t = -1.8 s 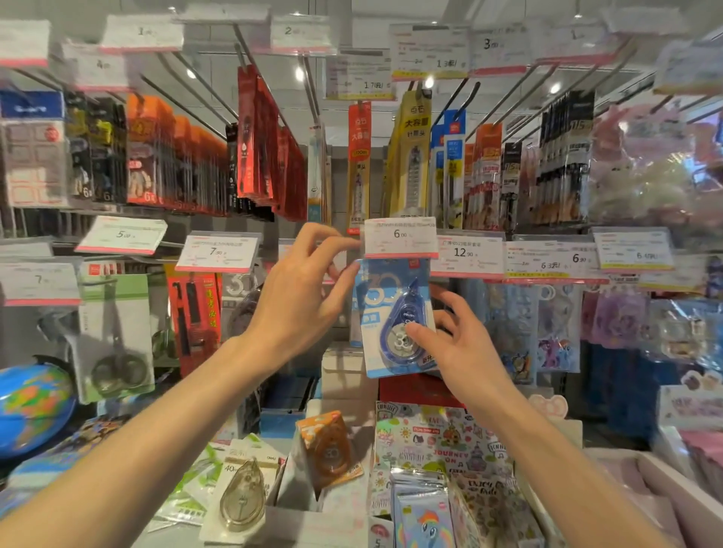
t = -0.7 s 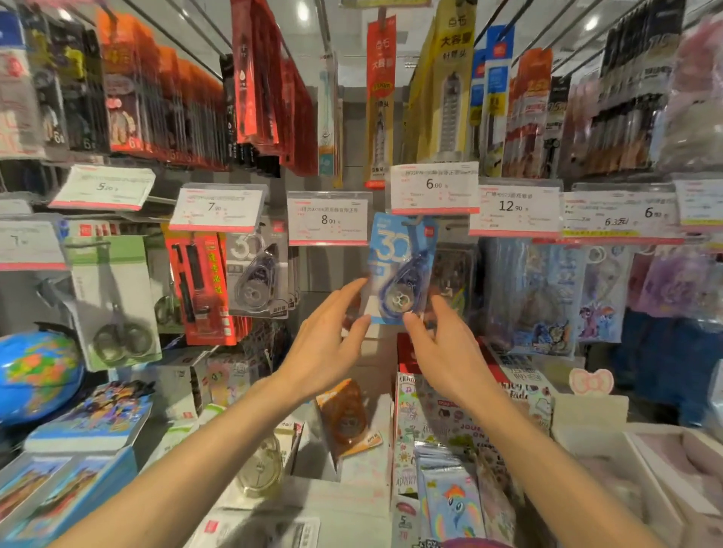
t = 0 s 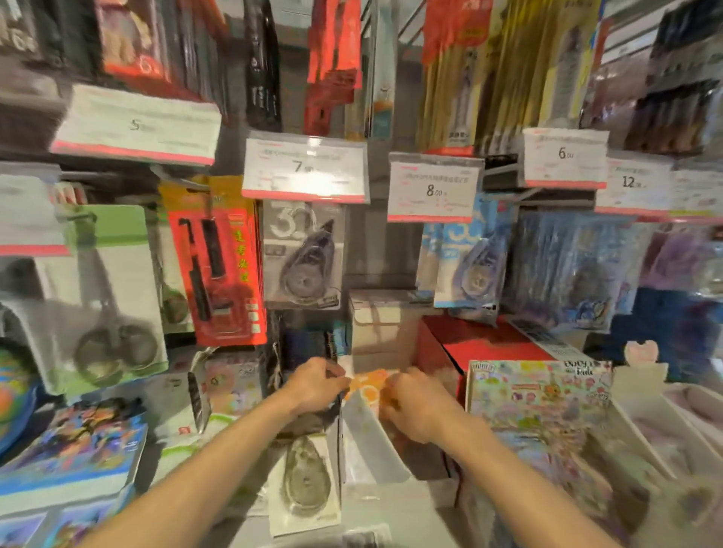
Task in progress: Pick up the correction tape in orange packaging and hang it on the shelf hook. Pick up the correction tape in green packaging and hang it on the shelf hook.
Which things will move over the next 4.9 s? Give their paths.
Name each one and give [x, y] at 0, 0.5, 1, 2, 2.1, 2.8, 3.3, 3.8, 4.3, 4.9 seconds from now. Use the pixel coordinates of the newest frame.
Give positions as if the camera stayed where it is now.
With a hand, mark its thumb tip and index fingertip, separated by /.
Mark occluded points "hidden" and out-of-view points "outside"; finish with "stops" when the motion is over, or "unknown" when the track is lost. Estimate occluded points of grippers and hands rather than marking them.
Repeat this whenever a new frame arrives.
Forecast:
orange correction tape pack: [375, 398] [374, 384] [364, 353] [529, 331] [546, 313] [517, 256] [500, 261] [483, 256] [470, 251] [482, 238]
6.00 price tag: [564, 158] [564, 158] [564, 158] [564, 158] [564, 158] [557, 150] [543, 159] stops
left hand: [350, 378]/[343, 378] [345, 376]/[345, 368] [327, 338]/[333, 325] [513, 266]/[511, 244] [536, 230]/[535, 189] [545, 165]/[545, 145] [505, 285]/[499, 247] [478, 278]/[481, 220] [450, 304]/[452, 253] [211, 417]/[220, 380]
right hand: [386, 402]/[390, 398] [389, 398]/[391, 396] [370, 371]/[374, 331] [588, 340]/[577, 305] [608, 323]/[601, 288] [576, 263]/[575, 229] [540, 263]/[538, 236] [523, 284]/[529, 240] [489, 328]/[503, 266] [305, 413]/[318, 369]

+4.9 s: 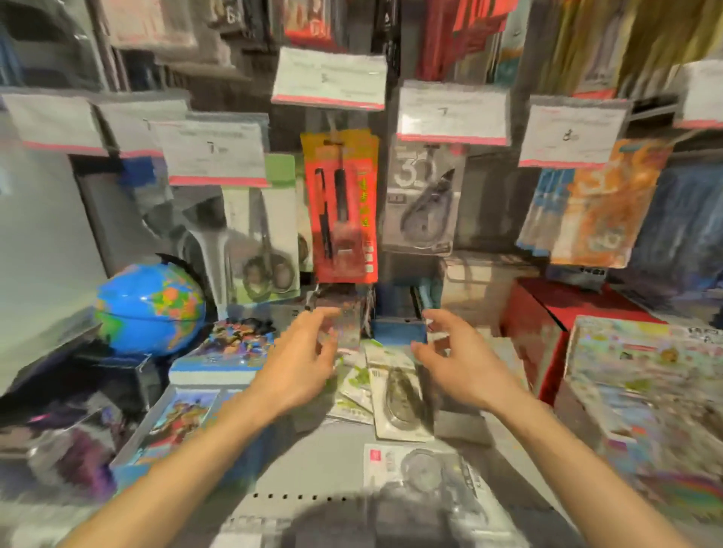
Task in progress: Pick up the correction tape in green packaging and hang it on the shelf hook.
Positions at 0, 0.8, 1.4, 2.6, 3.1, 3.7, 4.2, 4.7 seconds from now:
green correction tape pack: [357, 382] [338, 378] [309, 364] [625, 265] [599, 232] [535, 213] [527, 217] [520, 213]
8.00 price tag: [571, 134] [571, 134] [571, 134] [571, 134] [600, 100] [587, 109] [568, 135] [568, 135]
left hand: [335, 335]/[341, 309] [318, 376]/[315, 362] [276, 365]/[278, 343] [534, 177]/[558, 122] [565, 106]/[561, 94] [564, 123]/[557, 111] [521, 243]/[509, 200] [522, 228]/[505, 174]
right hand: [412, 342]/[422, 309] [349, 394]/[347, 360] [337, 361]/[339, 346] [655, 254]/[664, 207] [631, 221]/[639, 176] [567, 198]/[579, 156] [555, 200]/[581, 153] [555, 238]/[554, 194]

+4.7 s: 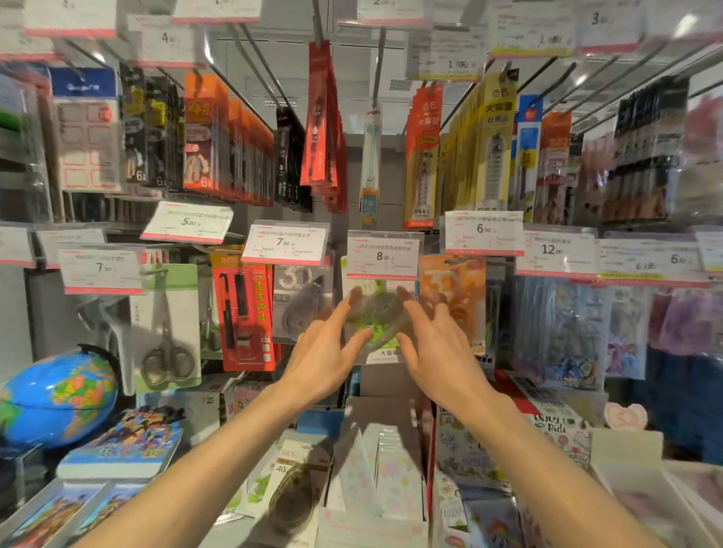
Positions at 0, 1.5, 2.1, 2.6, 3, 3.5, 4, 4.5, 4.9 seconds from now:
green correction tape pack: hidden [210, 485] [222, 448] [277, 428] [392, 393] [441, 364] [423, 330] [391, 310] [383, 319]
8.00 price tag: [383, 256] [383, 256] [383, 256] [383, 256] [383, 256] [383, 256] [387, 247] [387, 239] [384, 256]
left hand: [372, 325]/[360, 280] [215, 483]/[216, 465] [223, 450]/[234, 417] [248, 413]/[244, 383] [361, 371]/[352, 356] [408, 333]/[398, 320] [371, 280]/[367, 253] [358, 278]/[357, 244] [343, 308]/[346, 280]
right hand: [400, 333]/[401, 296] [250, 489]/[253, 487] [246, 437]/[253, 435] [305, 440]/[298, 411] [420, 388]/[436, 350] [453, 391]/[457, 360] [433, 350]/[446, 316] [402, 318]/[429, 288] [386, 325]/[401, 292]

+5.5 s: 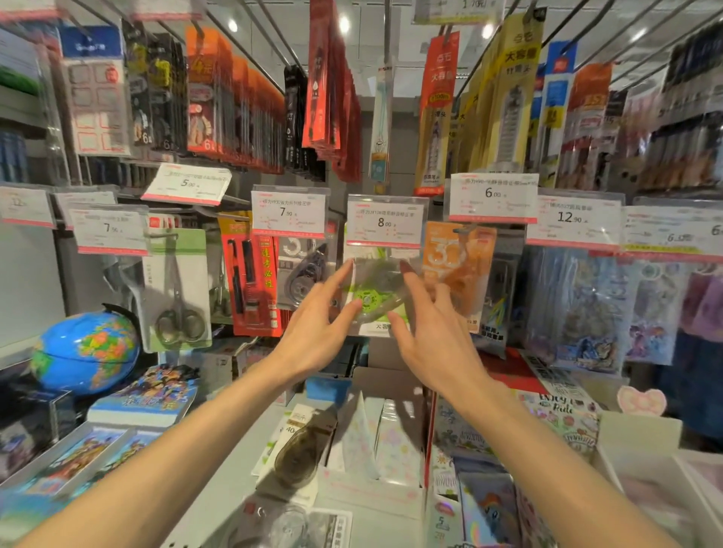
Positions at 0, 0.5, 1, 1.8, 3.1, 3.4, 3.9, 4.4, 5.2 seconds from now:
green correction tape pack: [381, 288] [380, 285] [363, 279] stops
green correction tape pack: [272, 445] [272, 445] [272, 445] [272, 445] [295, 446] [277, 416] [302, 395] [430, 335] [399, 284]
beige 40m correction tape pack: [298, 454] [298, 454] [298, 454] [293, 445] [376, 433] [352, 428] [364, 434] [377, 440] [377, 440]
8.00 price tag: [385, 223] [385, 223] [385, 223] [385, 223] [385, 223] [385, 223] [385, 223] [385, 223] [389, 204]
left hand: [362, 298]/[353, 252] [361, 315]/[353, 275] [278, 403]/[284, 392] [266, 431]/[258, 449] [283, 453]/[276, 450] [263, 419]/[267, 392] [278, 411]/[285, 375] [351, 283]/[354, 245] [343, 211]/[349, 196]
right hand: [391, 312]/[403, 261] [389, 327]/[404, 276] [349, 399]/[354, 368] [264, 470]/[290, 412] [350, 457]/[378, 414] [332, 424]/[355, 403] [309, 390]/[324, 369] [446, 331]/[457, 299] [411, 275]/[433, 252]

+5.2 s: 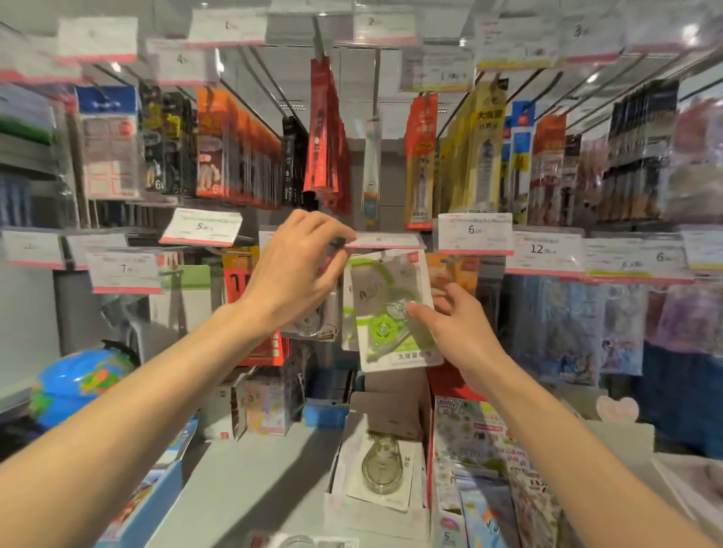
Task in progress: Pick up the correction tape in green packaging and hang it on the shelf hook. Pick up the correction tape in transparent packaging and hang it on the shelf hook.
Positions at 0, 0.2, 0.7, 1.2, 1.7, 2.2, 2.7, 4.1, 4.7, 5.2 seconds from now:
green correction tape pack: [394, 311] [383, 311] [368, 306] [366, 308] [345, 314] [345, 314] [345, 314] [345, 314] hidden hidden
beige 40m correction tape pack: [383, 464] [383, 464] [383, 464] [383, 464] [378, 463] [380, 457] [348, 425] [400, 314] [381, 322] [378, 318]
8.00 price tag: [384, 241] [382, 244] [382, 256] [382, 256] [382, 256] [382, 256] [382, 256] [389, 233] [382, 256] [382, 256]
left hand: [345, 249]/[350, 235] [345, 257]/[349, 239] [358, 329]/[352, 291] [362, 336]/[356, 299] [347, 439]/[354, 436] [345, 455]/[353, 449] [323, 428]/[327, 422] [346, 263]/[352, 236] [351, 323]/[353, 296] [361, 342]/[359, 308]
right hand: [407, 303]/[424, 281] [401, 306]/[412, 283] [390, 307]/[415, 266] [387, 331]/[398, 292] [384, 428]/[384, 416] [363, 484]/[379, 438] [334, 443]/[355, 383] [408, 317]/[416, 288] [393, 317]/[413, 280] [393, 331]/[413, 300]

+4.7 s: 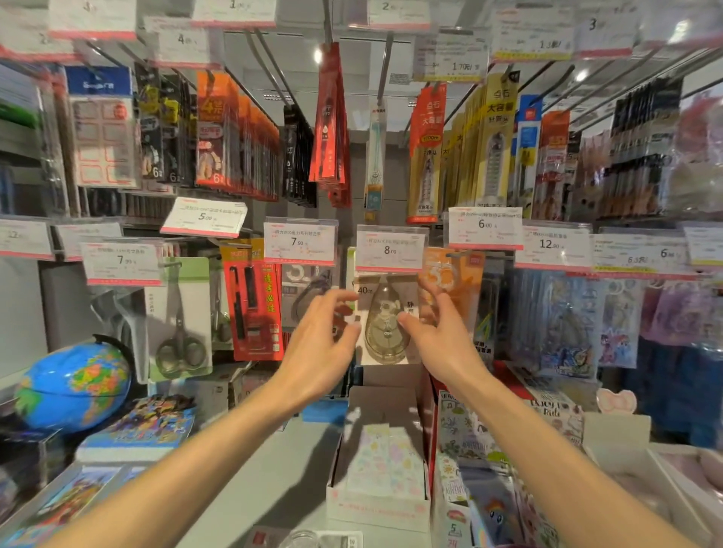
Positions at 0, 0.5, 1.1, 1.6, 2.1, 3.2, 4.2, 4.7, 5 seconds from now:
transparent grey correction tape pack: [305, 539] [305, 539] outside outside [316, 456] [420, 392] [174, 381] [251, 381] [302, 361]
left hand: [359, 317]/[360, 290] [368, 337]/[364, 302] [274, 545]/outside [260, 541]/[258, 516] [289, 409]/[292, 395] [382, 383]/[384, 385] [192, 375]/[197, 375] [256, 372]/[256, 373] [270, 314]/[274, 308]
right hand: [400, 311]/[419, 274] [400, 325]/[418, 295] outside/[324, 528] outside/[302, 541] [311, 455]/[336, 414] [416, 386]/[420, 369] [221, 381]/[243, 373] [289, 380]/[302, 370] [333, 360]/[344, 345]

